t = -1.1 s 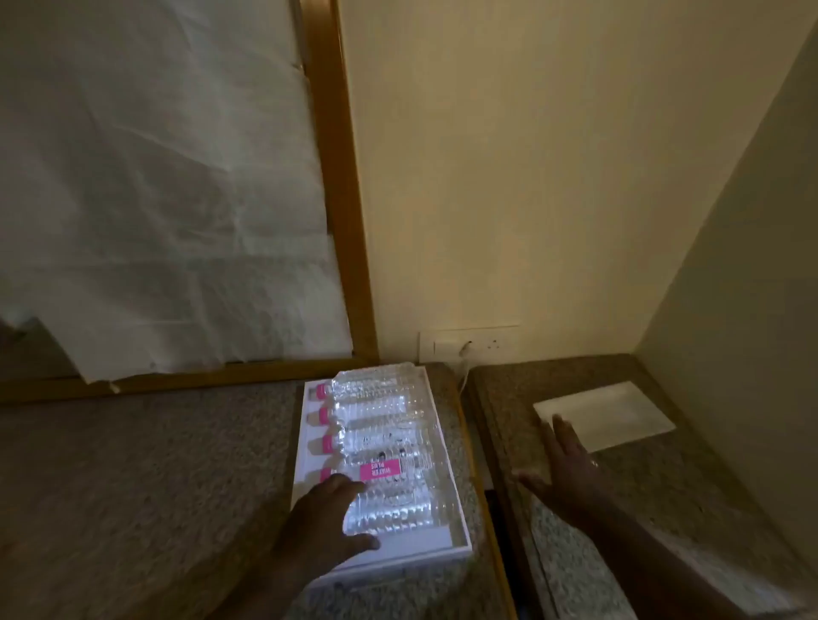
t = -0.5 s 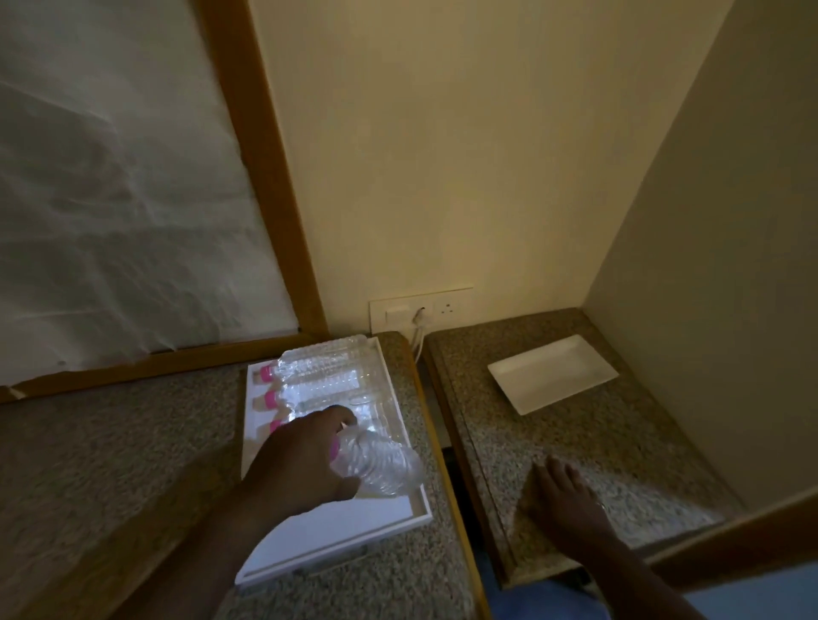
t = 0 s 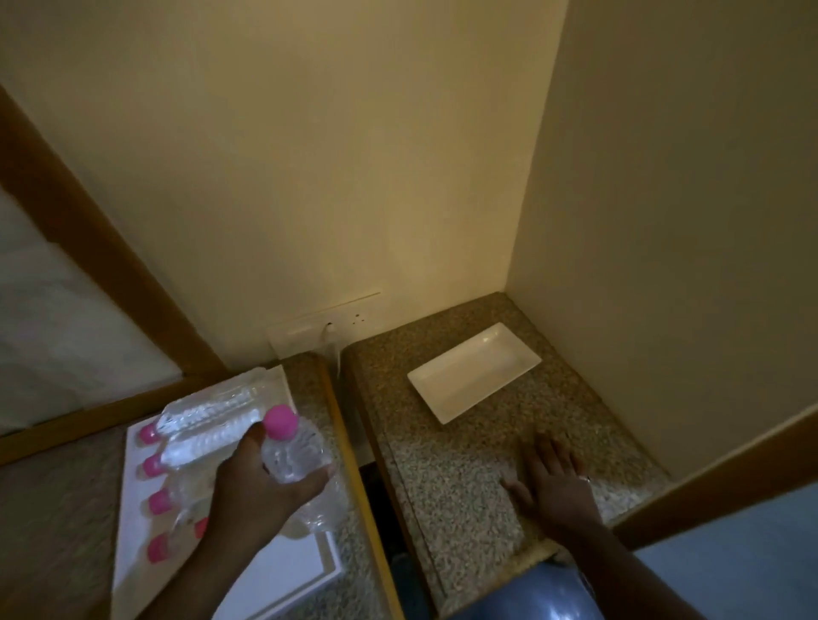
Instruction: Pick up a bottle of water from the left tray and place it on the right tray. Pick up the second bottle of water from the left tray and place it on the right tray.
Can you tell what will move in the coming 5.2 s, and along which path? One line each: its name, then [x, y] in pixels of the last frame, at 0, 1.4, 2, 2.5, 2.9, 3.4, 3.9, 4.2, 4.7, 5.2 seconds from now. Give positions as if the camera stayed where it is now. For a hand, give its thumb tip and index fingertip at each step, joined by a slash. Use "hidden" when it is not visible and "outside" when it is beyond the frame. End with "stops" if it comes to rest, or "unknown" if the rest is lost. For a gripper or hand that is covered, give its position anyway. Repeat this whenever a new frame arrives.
clear water bottle with pink cap: [302, 470] [512, 323] stops
clear water bottle with pink cap: [194, 532] [194, 532] [194, 532] [239, 527] [225, 572] [249, 512] [287, 466] [402, 371] [485, 332] [491, 326]
left hand: [333, 471]/[294, 426] [511, 361]/[467, 314] [316, 493]/[252, 428] [243, 563]/[229, 508] [208, 618]/[200, 552] [296, 527]/[270, 467] [327, 480]/[293, 416] [420, 385]/[393, 347] [503, 353]/[476, 314] [506, 350]/[484, 305]
right hand: [506, 476]/[524, 437] [536, 423]/[559, 396] [441, 473]/[465, 439] [419, 492]/[443, 450] [417, 492]/[441, 448] [419, 492]/[448, 457] [453, 489]/[464, 442] [497, 467]/[506, 425] [523, 453]/[538, 410] [526, 449]/[540, 407]

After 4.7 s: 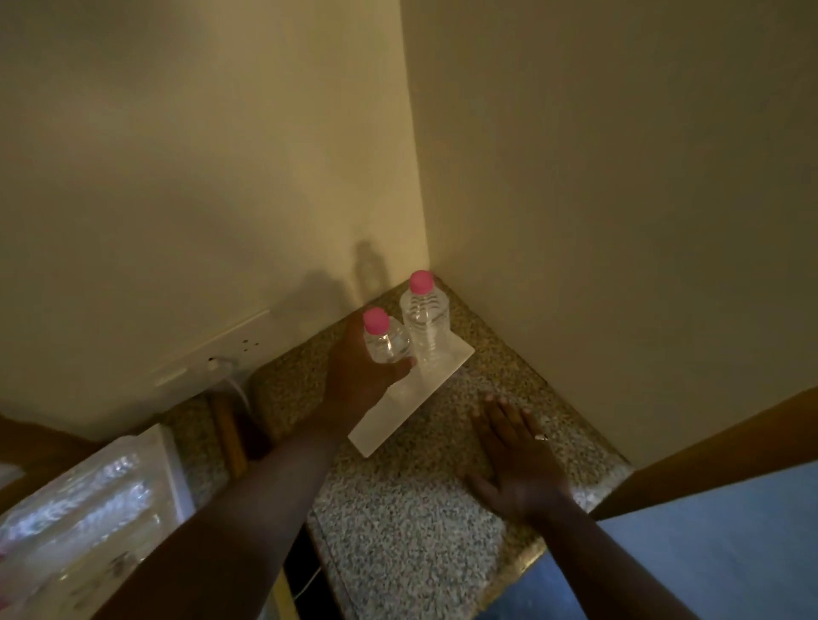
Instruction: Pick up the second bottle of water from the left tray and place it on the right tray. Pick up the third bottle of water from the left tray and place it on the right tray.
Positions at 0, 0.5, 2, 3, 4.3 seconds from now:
clear water bottle with pink cap: [83, 575] [83, 575] outside outside [323, 378]
left hand: [416, 361]/[379, 317] [420, 356]/[387, 304] outside outside [355, 394]/[316, 353]
right hand: [463, 470]/[476, 411] [464, 466]/[478, 408] [348, 549]/[364, 484] [323, 561]/[374, 502] [444, 475]/[467, 422]

